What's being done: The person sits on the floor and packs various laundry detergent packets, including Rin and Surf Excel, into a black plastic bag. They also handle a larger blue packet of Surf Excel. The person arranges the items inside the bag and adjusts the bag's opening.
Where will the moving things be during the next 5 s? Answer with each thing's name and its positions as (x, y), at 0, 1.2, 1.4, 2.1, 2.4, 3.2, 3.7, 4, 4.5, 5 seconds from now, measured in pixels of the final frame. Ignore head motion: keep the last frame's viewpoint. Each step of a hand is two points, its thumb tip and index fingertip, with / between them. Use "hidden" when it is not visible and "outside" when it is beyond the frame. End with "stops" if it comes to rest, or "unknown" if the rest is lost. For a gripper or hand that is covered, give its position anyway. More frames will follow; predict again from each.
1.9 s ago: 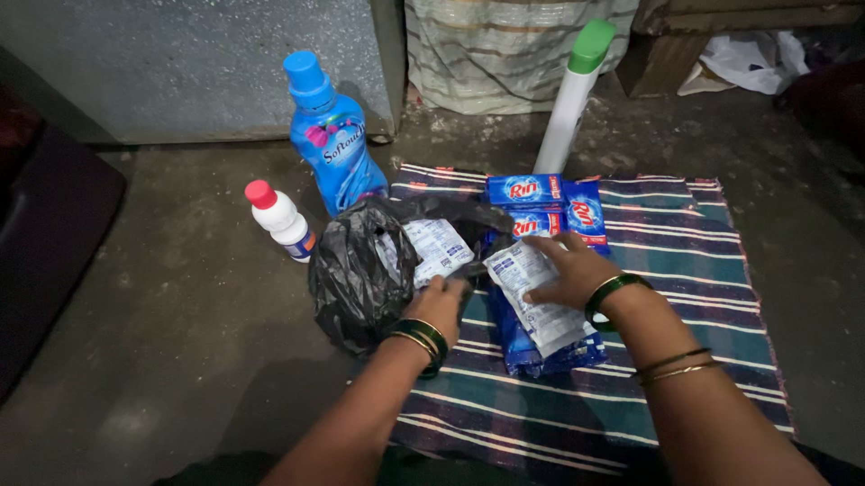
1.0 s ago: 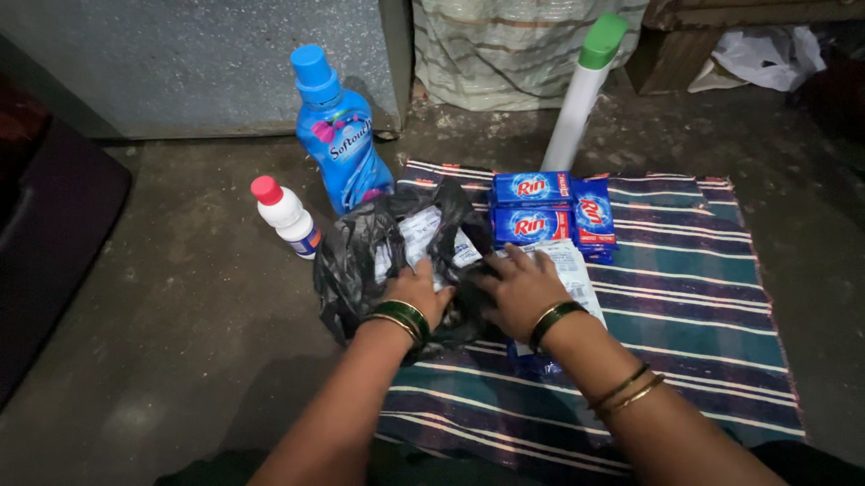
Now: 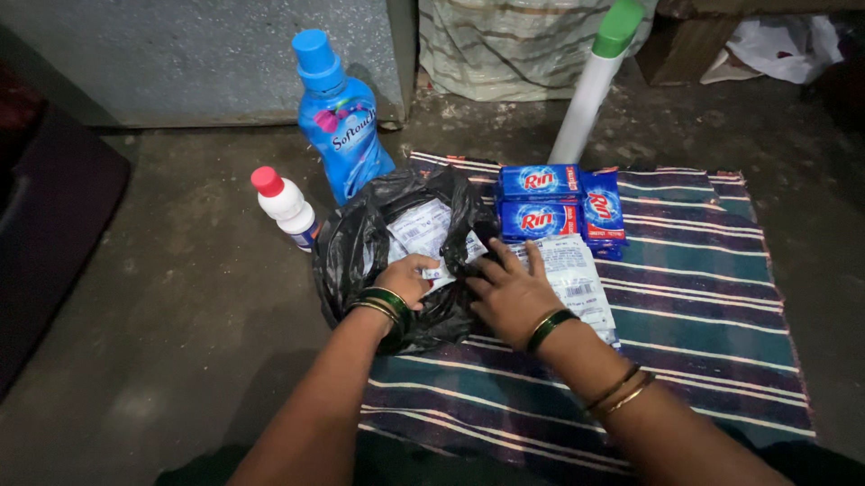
black plastic bag: (389, 267) (404, 267) (403, 264) (403, 264) (408, 264) (407, 266) (406, 265) (409, 265) (406, 263) (401, 268)
left hand: (430, 285)/(438, 267) (408, 281)/(412, 271) (418, 297)/(411, 282) (421, 286)/(404, 250) (435, 283)/(410, 249) (425, 263)/(421, 258) (396, 297)/(368, 248) (387, 301)/(374, 240) (385, 295)/(384, 250) (369, 270)/(351, 236)
right hand: (477, 308)/(471, 280) (482, 285)/(485, 258) (476, 291)/(469, 261) (468, 298)/(448, 267) (482, 316)/(454, 284) (484, 296)/(460, 270) (488, 297)/(456, 271) (484, 298)/(454, 270) (487, 297)/(457, 268) (489, 311)/(463, 261)

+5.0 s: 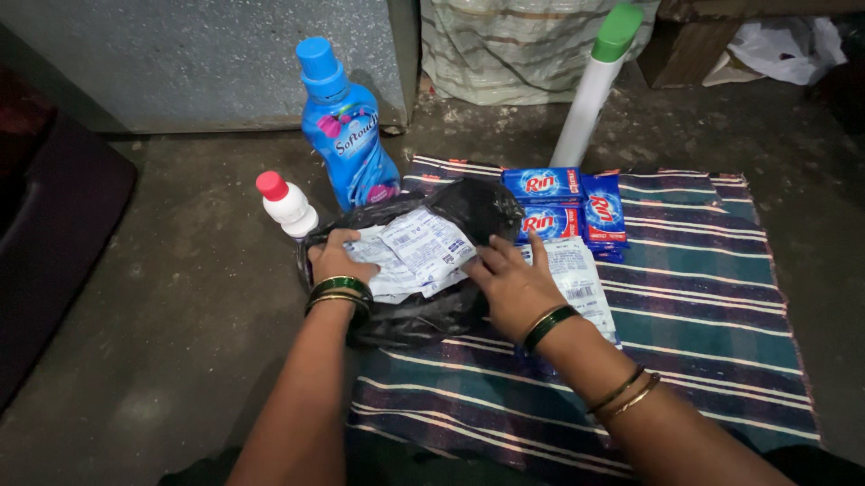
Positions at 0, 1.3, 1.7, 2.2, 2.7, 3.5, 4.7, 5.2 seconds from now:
Surf Excel detergent sachet: (572, 288) (518, 199) (490, 233) (430, 254) (419, 271) (410, 269) (405, 231) (467, 236)
left hand: (371, 270)/(354, 237) (407, 260)/(411, 252) (377, 252)/(369, 215) (385, 244)/(371, 226) (396, 288)/(373, 238) (430, 310)/(444, 256) (378, 228)/(367, 215) (430, 247)/(415, 208)
right hand: (490, 310)/(464, 260) (537, 211)/(538, 174) (521, 223)/(509, 195) (496, 237)/(489, 203) (525, 215)/(511, 193) (517, 222)/(503, 200) (511, 224)/(499, 202) (495, 232)/(502, 211)

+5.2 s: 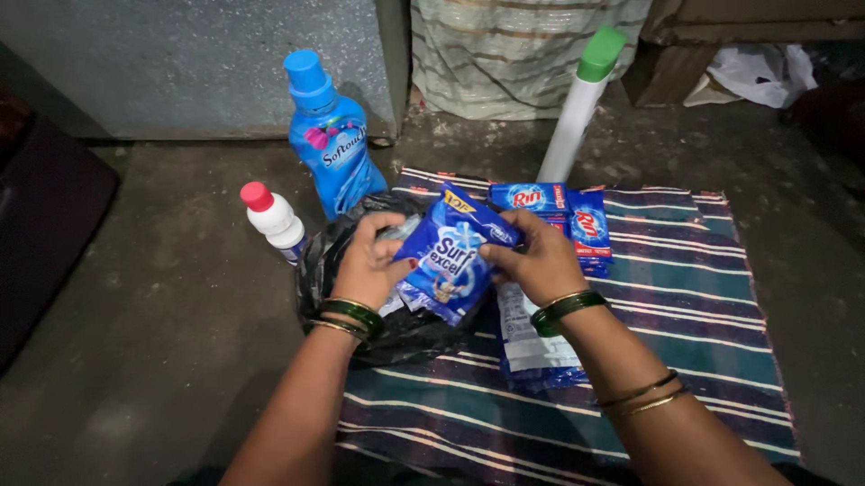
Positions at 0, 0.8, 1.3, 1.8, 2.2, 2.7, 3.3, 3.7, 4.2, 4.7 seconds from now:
black plastic bag: (385, 290) (385, 290) (403, 292) (396, 282) (389, 282) (391, 283) (406, 284) (400, 287) (392, 283) (392, 283)
Surf Excel detergent sachet: (454, 255) (417, 257) (392, 293) (337, 267) (392, 293) (375, 278) (383, 277) (367, 278) stops
left hand: (417, 265)/(402, 225) (410, 246)/(411, 232) (386, 279)/(380, 271) (351, 277)/(314, 237) (386, 291)/(363, 250) (407, 322)/(405, 267) (384, 303)/(373, 244) (364, 274)/(360, 239) (475, 297)/(484, 284) (510, 329)/(513, 308)
right hand: (482, 251)/(489, 229) (469, 286)/(464, 251) (479, 334)/(460, 284) (470, 339)/(452, 298) (478, 347)/(454, 308) (478, 333)/(470, 315) (519, 283)/(500, 256) (539, 268)/(516, 246) (537, 305)/(541, 256) (557, 317)/(549, 253)

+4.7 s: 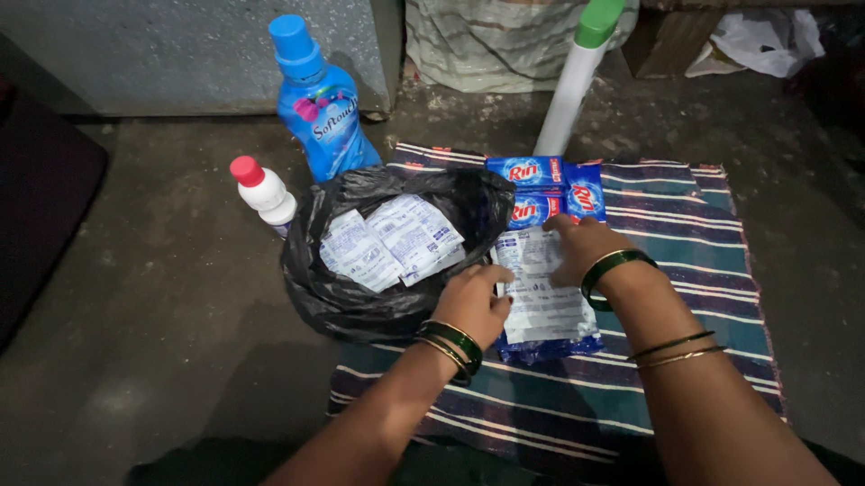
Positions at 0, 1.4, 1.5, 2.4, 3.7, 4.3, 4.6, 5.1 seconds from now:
Surf Excel detergent sachet: (543, 285) (394, 259) (395, 256) (361, 246) (361, 246) hidden hidden hidden
Surf Excel detergent sachet: hidden (542, 284) (542, 284) (542, 284) (511, 258) (365, 243) (360, 243) (353, 255)
left hand: (508, 300)/(511, 280) (373, 239)/(360, 236) (373, 232)/(365, 225) (452, 244)/(466, 241) (506, 256)/(480, 229) (341, 256)/(334, 227) (361, 252)/(350, 225) (517, 302)/(513, 261)
right hand: (556, 288)/(548, 225) (476, 294)/(447, 260) (478, 296)/(457, 266) (537, 239)/(526, 218) (554, 244)/(547, 198) (511, 260)/(503, 223) (533, 259)/(522, 224) (553, 301)/(538, 246)

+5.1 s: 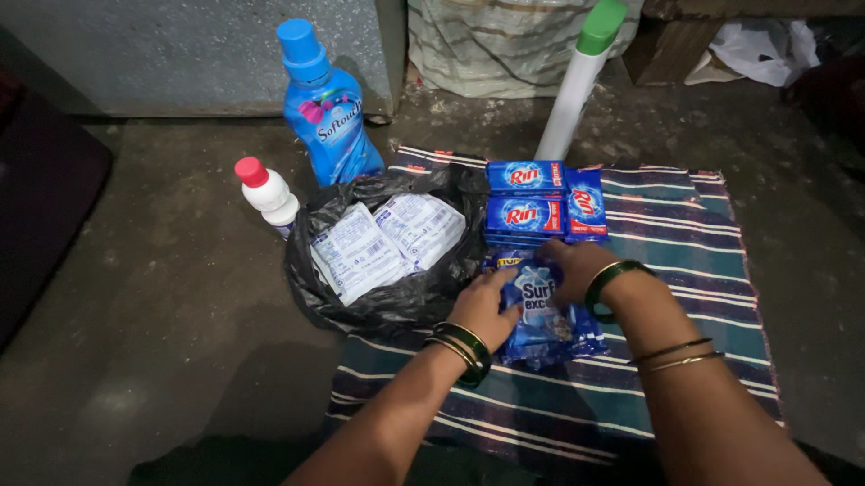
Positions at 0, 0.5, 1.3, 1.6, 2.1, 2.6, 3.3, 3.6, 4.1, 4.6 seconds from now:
Surf Excel detergent sachet: (539, 301) (558, 313) (392, 225) (391, 226) (376, 240) (373, 242) (365, 245) stops
left hand: (517, 307)/(514, 266) (534, 285)/(537, 283) (353, 186)/(353, 189) (350, 190)/(350, 191) (388, 235)/(367, 218) (413, 273)/(407, 244) (334, 244)/(327, 226) (321, 237)/(296, 199) (472, 285)/(475, 289) (519, 305)/(508, 303)
right hand: (553, 307)/(539, 252) (535, 264)/(533, 239) (455, 286)/(440, 233) (458, 287)/(442, 237) (462, 290)/(448, 241) (470, 292)/(454, 250) (514, 276)/(506, 252) (497, 280)/(487, 247) (532, 298)/(526, 252) (543, 302)/(526, 260)

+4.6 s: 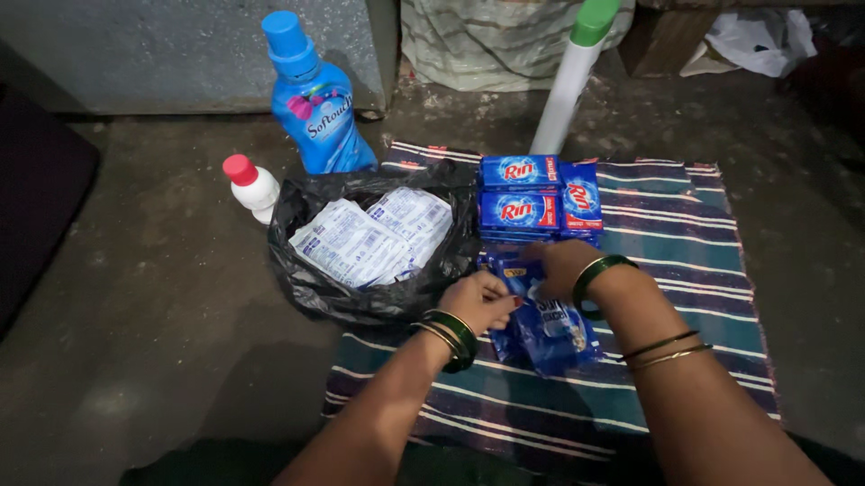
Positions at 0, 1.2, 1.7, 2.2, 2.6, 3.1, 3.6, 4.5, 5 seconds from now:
Surf Excel detergent sachet: (347, 244) (347, 244) (347, 244) (347, 244) (321, 229) (350, 239) (344, 230) stops
Surf Excel detergent sachet: (549, 313) (372, 232) (394, 234) (402, 218) (429, 210) stops
Surf Excel detergent sachet: hidden (530, 300) (530, 300) (530, 300) (530, 300) (530, 300) (541, 294) (423, 249) (388, 236)
left hand: (516, 300)/(505, 297) (356, 223)/(336, 205) (383, 239)/(342, 208) (418, 242)/(380, 206) (396, 260)/(371, 212) (379, 264)/(370, 230) (517, 306)/(509, 268) (386, 201)/(390, 216) (379, 250)/(358, 224)
right hand: (540, 297)/(523, 254) (460, 281)/(428, 235) (464, 269)/(453, 237) (468, 261)/(460, 238) (479, 274)/(468, 255) (511, 271)/(498, 257) (557, 298)/(555, 273) (499, 264)/(495, 256) (508, 269)/(505, 259)

